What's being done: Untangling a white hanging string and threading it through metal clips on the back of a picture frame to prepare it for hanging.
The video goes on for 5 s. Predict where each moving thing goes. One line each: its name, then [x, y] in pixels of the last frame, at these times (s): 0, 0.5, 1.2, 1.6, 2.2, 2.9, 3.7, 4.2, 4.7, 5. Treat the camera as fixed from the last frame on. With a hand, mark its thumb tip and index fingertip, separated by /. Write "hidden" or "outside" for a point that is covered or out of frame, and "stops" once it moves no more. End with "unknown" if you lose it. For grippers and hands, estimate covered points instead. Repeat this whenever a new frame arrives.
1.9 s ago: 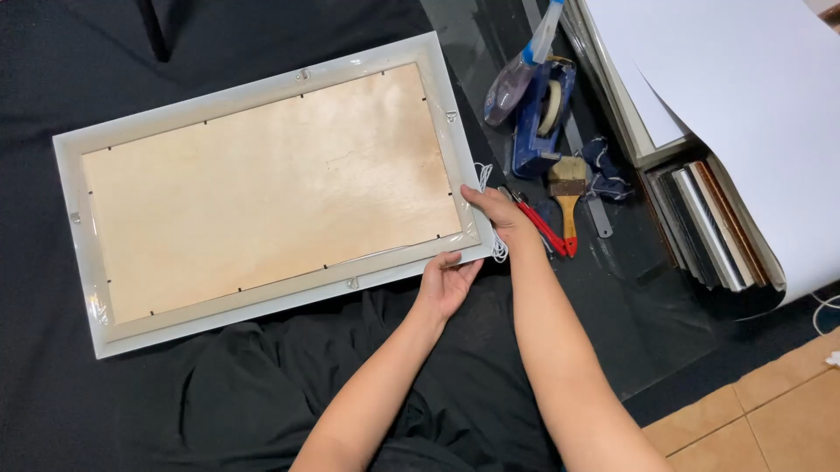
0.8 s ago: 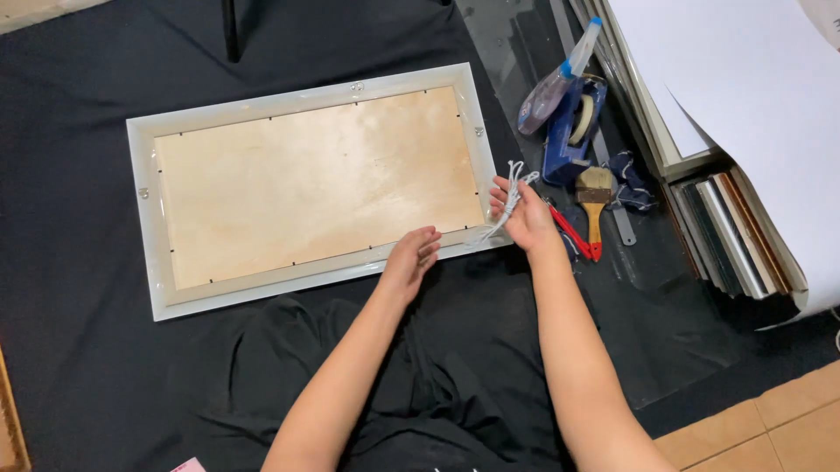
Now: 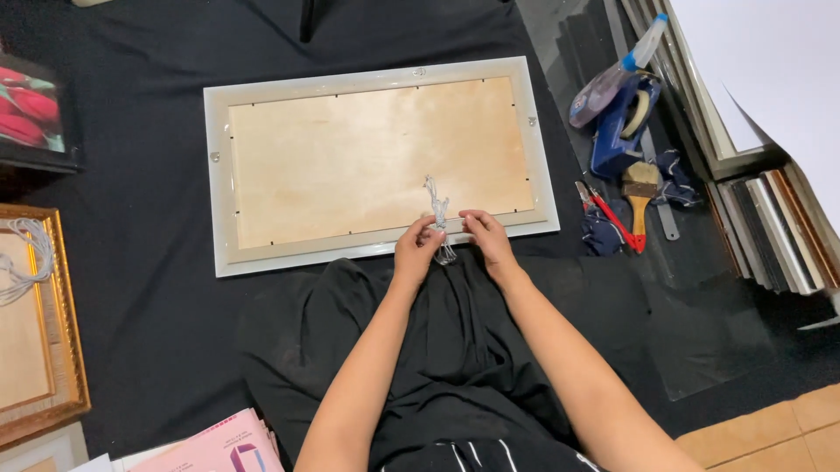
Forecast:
white hanging string: [440, 220] [453, 223] [461, 220] [453, 223] [450, 223] [444, 222] [442, 219] [448, 232] stops
right hand: [466, 215]/[462, 211] [457, 216]/[454, 213] [464, 213]/[462, 218] [491, 200]/[487, 202] [458, 216]/[455, 216] [464, 205]/[463, 205] [445, 222]/[445, 211] [450, 225]/[446, 215] [444, 222]/[446, 217] [451, 226]/[449, 221]

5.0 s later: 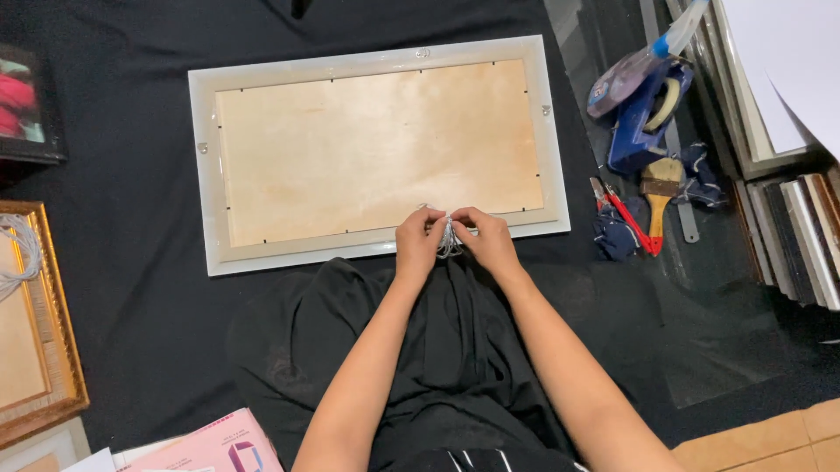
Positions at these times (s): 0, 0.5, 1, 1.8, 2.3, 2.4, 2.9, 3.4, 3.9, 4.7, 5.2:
white hanging string: [448, 232] [447, 233] [455, 234] [454, 229] [456, 230] [456, 230] [452, 227] [461, 228] [455, 222] [450, 212] [458, 192]
left hand: [444, 221]/[445, 216] [445, 225]/[444, 222] [446, 210]/[447, 206] [453, 215]/[451, 209] [452, 219]/[449, 218] [450, 216]/[450, 215] [440, 209]/[443, 207] [453, 220]/[452, 214] [449, 209]/[449, 200] [440, 216]/[442, 202] [235, 157]/[264, 156]
right hand: [455, 225]/[453, 218] [451, 225]/[454, 227] [466, 216]/[460, 214] [463, 216]/[467, 201] [458, 218]/[461, 222] [467, 214]/[468, 219] [459, 221]/[453, 203] [475, 212]/[469, 210] [453, 223]/[462, 198] [460, 211]/[486, 168] [649, 185]/[646, 177]

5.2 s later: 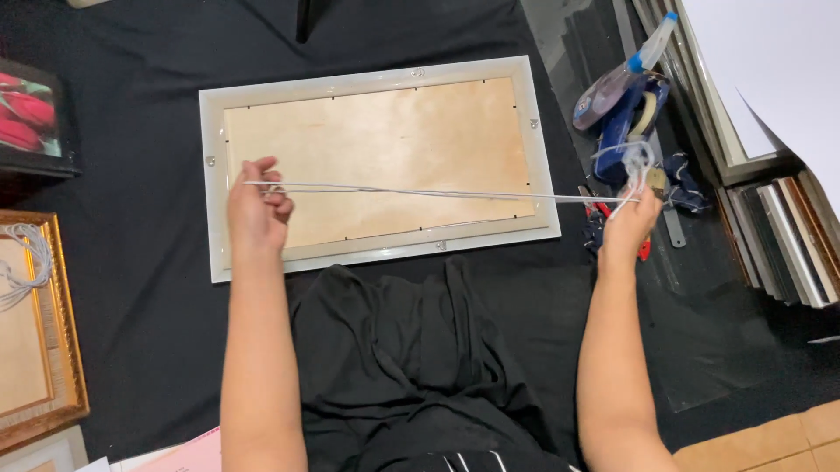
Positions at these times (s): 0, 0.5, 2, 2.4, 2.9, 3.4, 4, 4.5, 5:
white hanging string: [453, 194] [387, 175] [402, 146] [401, 144] [404, 142] [406, 143] [385, 173] [339, 176] [341, 196]
left hand: [243, 161]/[270, 160] [22, 145]/[72, 139] [374, 222]/[370, 213] [422, 227]/[422, 213] [432, 225]/[430, 214] [435, 227]/[432, 223] [76, 70]/[79, 62] [21, 157]/[22, 157] [27, 192]/[34, 185]
right hand: [634, 188]/[631, 180] [712, 201]/[746, 157] [441, 232]/[441, 225] [446, 213]/[445, 207] [431, 222]/[432, 218] [435, 245]/[429, 220] [530, 221]/[521, 225] [609, 188]/[613, 194] [602, 200]/[592, 204]

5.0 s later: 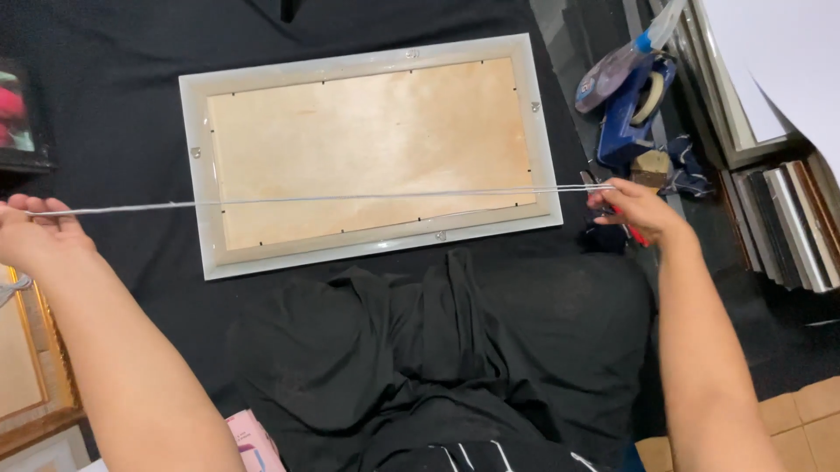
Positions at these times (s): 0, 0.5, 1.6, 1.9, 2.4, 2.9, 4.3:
white hanging string: [328, 198] [336, 222] [402, 202] [390, 220] [400, 225] [397, 201] [374, 193]
left hand: outside/[3, 200] [52, 212]/[44, 210] [288, 182]/[290, 188] [118, 214]/[119, 209] [160, 208]/[159, 201] [483, 178]/[486, 126] [439, 163]/[434, 148]
right hand: [604, 191]/[594, 195] [618, 190]/[616, 193] [497, 132]/[491, 135] [661, 165]/[661, 168] [635, 125]/[618, 122] [529, 168]/[522, 121] [446, 163]/[450, 168]

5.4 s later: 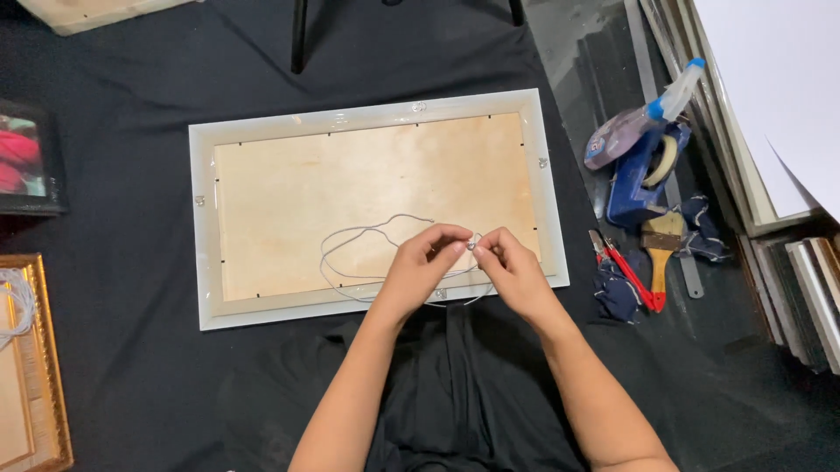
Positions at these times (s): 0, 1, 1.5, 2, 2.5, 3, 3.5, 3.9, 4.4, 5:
white hanging string: [394, 258] [392, 277] [391, 279] [389, 277] [404, 275] [397, 274] [410, 275] [391, 283] [396, 229] [338, 238]
left hand: [463, 247]/[470, 238] [464, 281]/[468, 281] [452, 267]/[461, 293] [469, 290]/[464, 277] [413, 261]/[396, 245] [436, 287]/[422, 275] [446, 295]/[437, 292] [458, 304]/[456, 298] [239, 170]/[235, 161] outside
right hand: [480, 251]/[480, 255] [477, 288]/[484, 291] [474, 300]/[476, 299] [469, 296]/[469, 296] [488, 290]/[481, 288] [486, 285]/[474, 287] [549, 263]/[532, 266] [500, 297]/[480, 246] [492, 263]/[485, 277] [593, 242]/[588, 255]

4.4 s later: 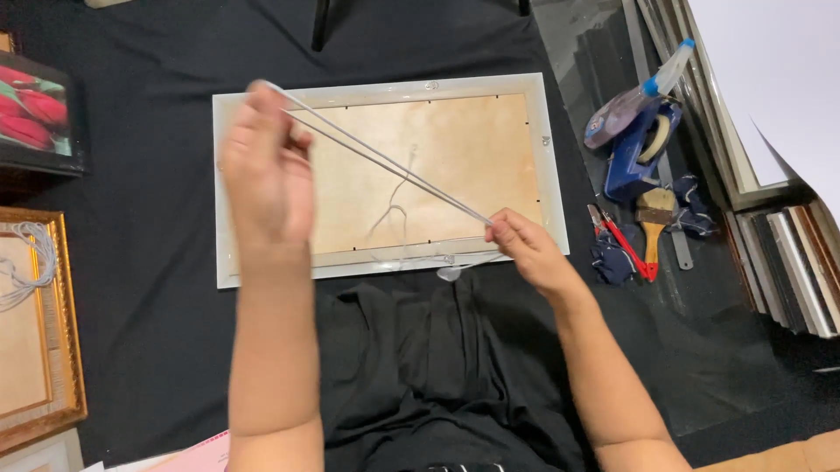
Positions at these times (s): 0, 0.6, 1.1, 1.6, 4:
white hanging string: [409, 181] [351, 211] [332, 228] [339, 226] [520, 259]
left hand: [277, 106]/[274, 98] [4, 207]/[17, 197] [477, 214]/[468, 232] [489, 248]/[484, 243] [274, 239]/[277, 238]
right hand: [496, 226]/[490, 240] [592, 219]/[587, 231] [479, 227]/[483, 243] [481, 245]/[480, 255] [803, 270]/[805, 262]

